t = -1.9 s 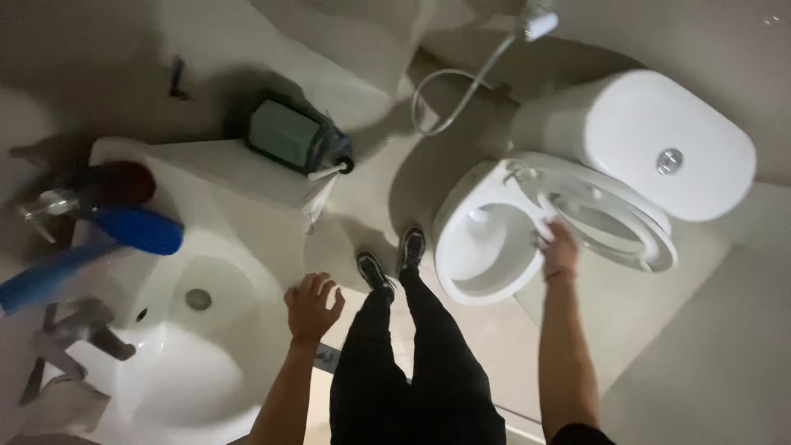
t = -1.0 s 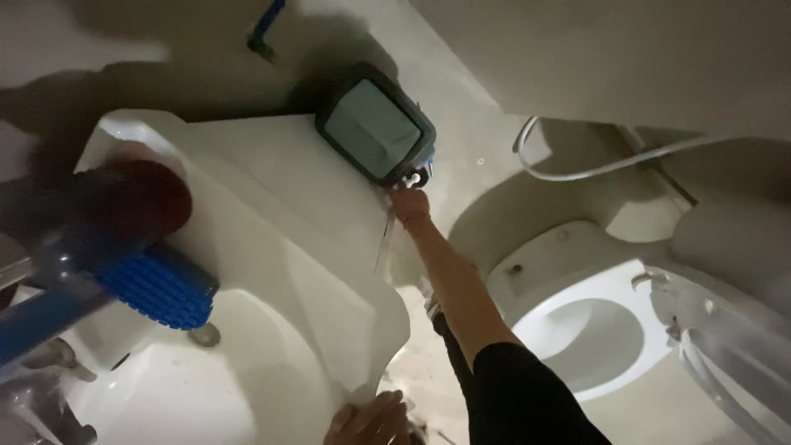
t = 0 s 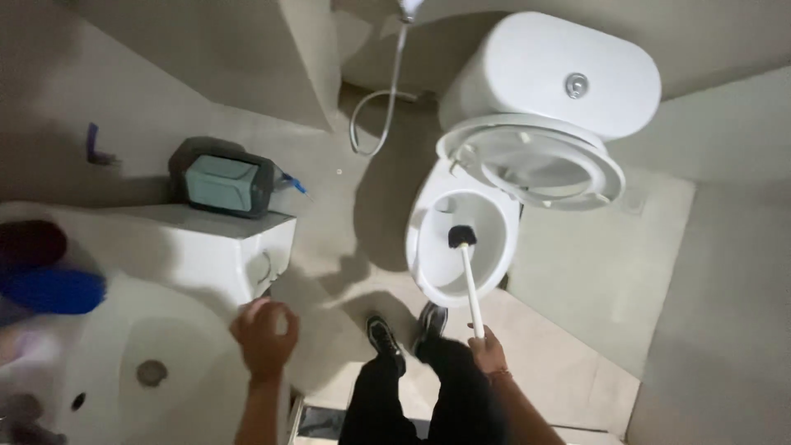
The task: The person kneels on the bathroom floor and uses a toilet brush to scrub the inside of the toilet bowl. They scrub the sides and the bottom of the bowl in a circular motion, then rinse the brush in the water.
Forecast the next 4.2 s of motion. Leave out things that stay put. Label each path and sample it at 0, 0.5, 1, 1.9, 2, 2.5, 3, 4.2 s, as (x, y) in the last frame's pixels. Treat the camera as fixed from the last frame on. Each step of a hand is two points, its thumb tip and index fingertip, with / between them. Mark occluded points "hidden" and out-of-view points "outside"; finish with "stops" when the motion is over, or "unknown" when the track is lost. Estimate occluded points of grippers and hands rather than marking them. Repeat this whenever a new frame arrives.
toilet brush with white handle and black bristles: (471, 282) (492, 316) (534, 318) (526, 328) (529, 334) (532, 329) (539, 342) (547, 352)
left hand: (288, 310)/(285, 307) (194, 322)/(190, 309) (308, 403)/(312, 367) (430, 301)/(427, 299) (432, 294)/(431, 294) stops
right hand: (473, 342)/(471, 327) (476, 356)/(482, 336) (487, 342)/(488, 333) (471, 308)/(474, 298) (474, 306)/(477, 297) (463, 272)/(458, 284) (467, 265)/(469, 283) (476, 289)/(477, 311)

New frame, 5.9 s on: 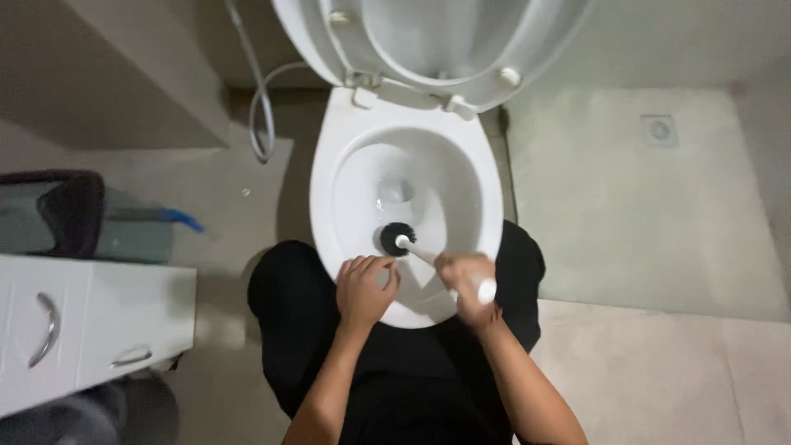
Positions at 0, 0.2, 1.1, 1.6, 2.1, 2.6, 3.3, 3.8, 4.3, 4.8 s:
toilet brush with white handle and black bristles: (434, 260) (404, 252) (376, 232) (366, 228) (366, 232) (367, 234) (415, 246) (417, 244) (408, 281) (416, 273)
left hand: (393, 267)/(392, 266) (398, 273)/(395, 258) (391, 266)/(383, 239) (386, 266)/(380, 253) (385, 270)/(383, 268) (379, 264)/(376, 243) (389, 272)/(390, 258) stops
right hand: (442, 266)/(452, 294) (394, 277)/(412, 298) (381, 251)/(383, 259) (355, 261)/(372, 267) (355, 276)/(373, 277) (357, 270)/(373, 278) (390, 271)/(416, 291) (392, 269)/(421, 282) (392, 312)/(425, 321) (403, 308)/(426, 312)

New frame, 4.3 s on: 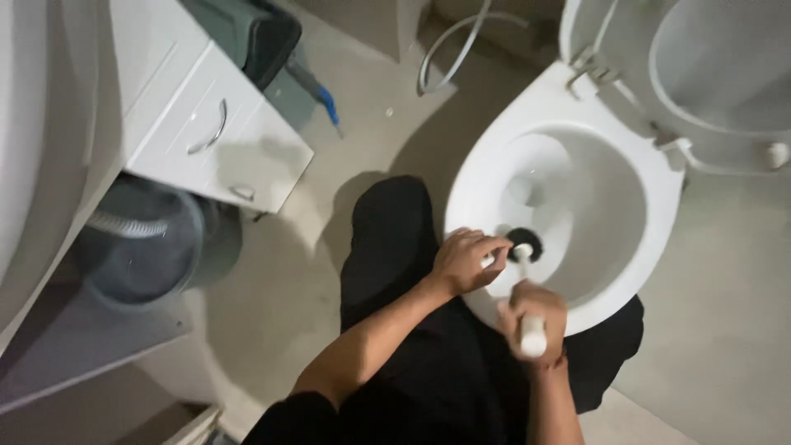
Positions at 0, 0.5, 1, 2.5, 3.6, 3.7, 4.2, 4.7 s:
toilet brush with white handle and black bristles: (526, 282) (534, 280) (529, 271) (541, 284) (535, 289) (553, 278) (565, 281) (576, 272)
left hand: (505, 249)/(508, 245) (500, 253)/(506, 249) (504, 258)/(506, 253) (500, 272)/(505, 254) (482, 254)/(491, 247) (481, 257)/(491, 247) (487, 264)/(493, 252) (481, 257)/(488, 248)
right hand: (496, 299)/(517, 326) (502, 301)/(519, 319) (499, 288)/(510, 314) (481, 307)/(512, 328) (476, 312)/(489, 315) (491, 295)/(501, 298) (512, 284)/(525, 309) (521, 278)/(534, 305)

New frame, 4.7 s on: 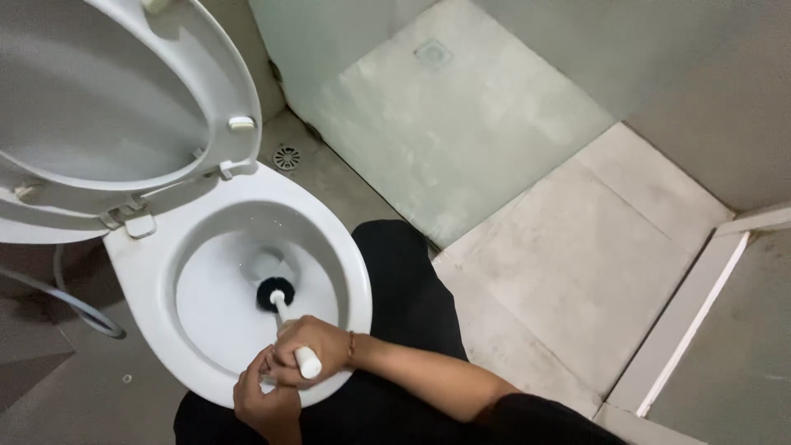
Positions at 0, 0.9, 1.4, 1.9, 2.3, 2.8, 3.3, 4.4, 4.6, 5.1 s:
toilet brush with white handle and black bristles: (288, 320) (289, 309) (282, 308) (283, 332) (278, 308) (267, 294) (261, 291) (255, 292) (255, 307) (255, 294)
left hand: (280, 367)/(272, 357) (272, 365)/(267, 353) (270, 360)/(263, 356) (274, 370)/(275, 361) (271, 358)/(274, 358) (266, 359)/(266, 351) stops
right hand: (273, 385)/(306, 373) (273, 360)/(300, 352) (265, 354)/(293, 349) (278, 387)/(299, 377) (274, 333)/(291, 337) (249, 291)/(277, 303) (244, 297)/(269, 301) (237, 308)/(263, 305) (235, 319)/(265, 315) (241, 316)/(266, 311)

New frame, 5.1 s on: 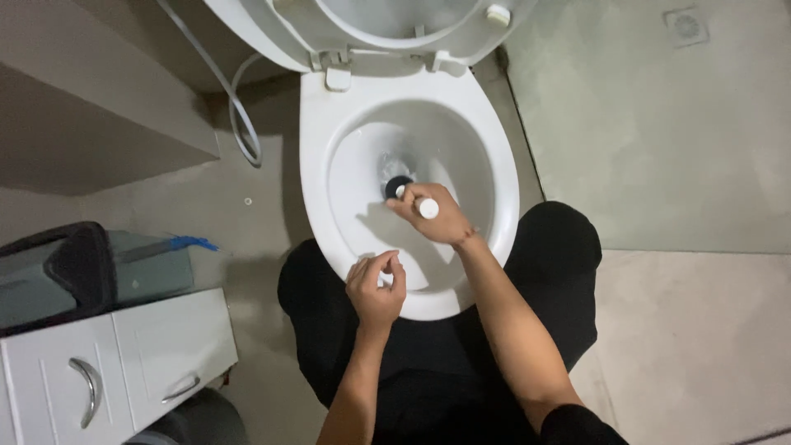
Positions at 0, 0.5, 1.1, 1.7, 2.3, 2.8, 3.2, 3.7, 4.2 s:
right hand: (390, 209)/(413, 217) (390, 208)/(410, 215) (391, 219)/(412, 224) (386, 208)/(407, 220) (395, 193)/(413, 206) (402, 192)/(419, 211) (405, 194)/(418, 212) (388, 217)/(404, 225) (387, 229)/(406, 233)

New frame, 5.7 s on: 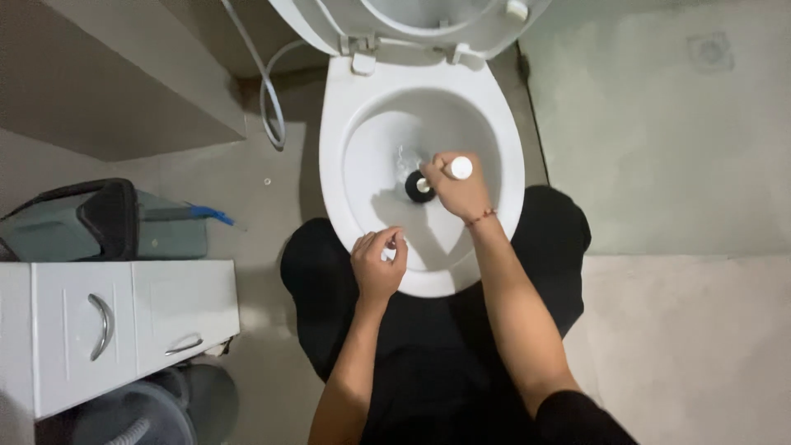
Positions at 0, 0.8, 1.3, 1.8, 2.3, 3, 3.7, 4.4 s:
toilet brush with white handle and black bristles: (438, 178) (425, 194) (425, 181) (429, 183) (422, 191) (421, 191) (426, 189) (438, 202)
right hand: (427, 176)/(434, 188) (420, 182)/(424, 196) (416, 184)/(425, 198) (416, 181)/(428, 194) (412, 193)/(424, 205) (407, 191)/(418, 203) (423, 176)/(428, 191) (424, 214)/(445, 230)

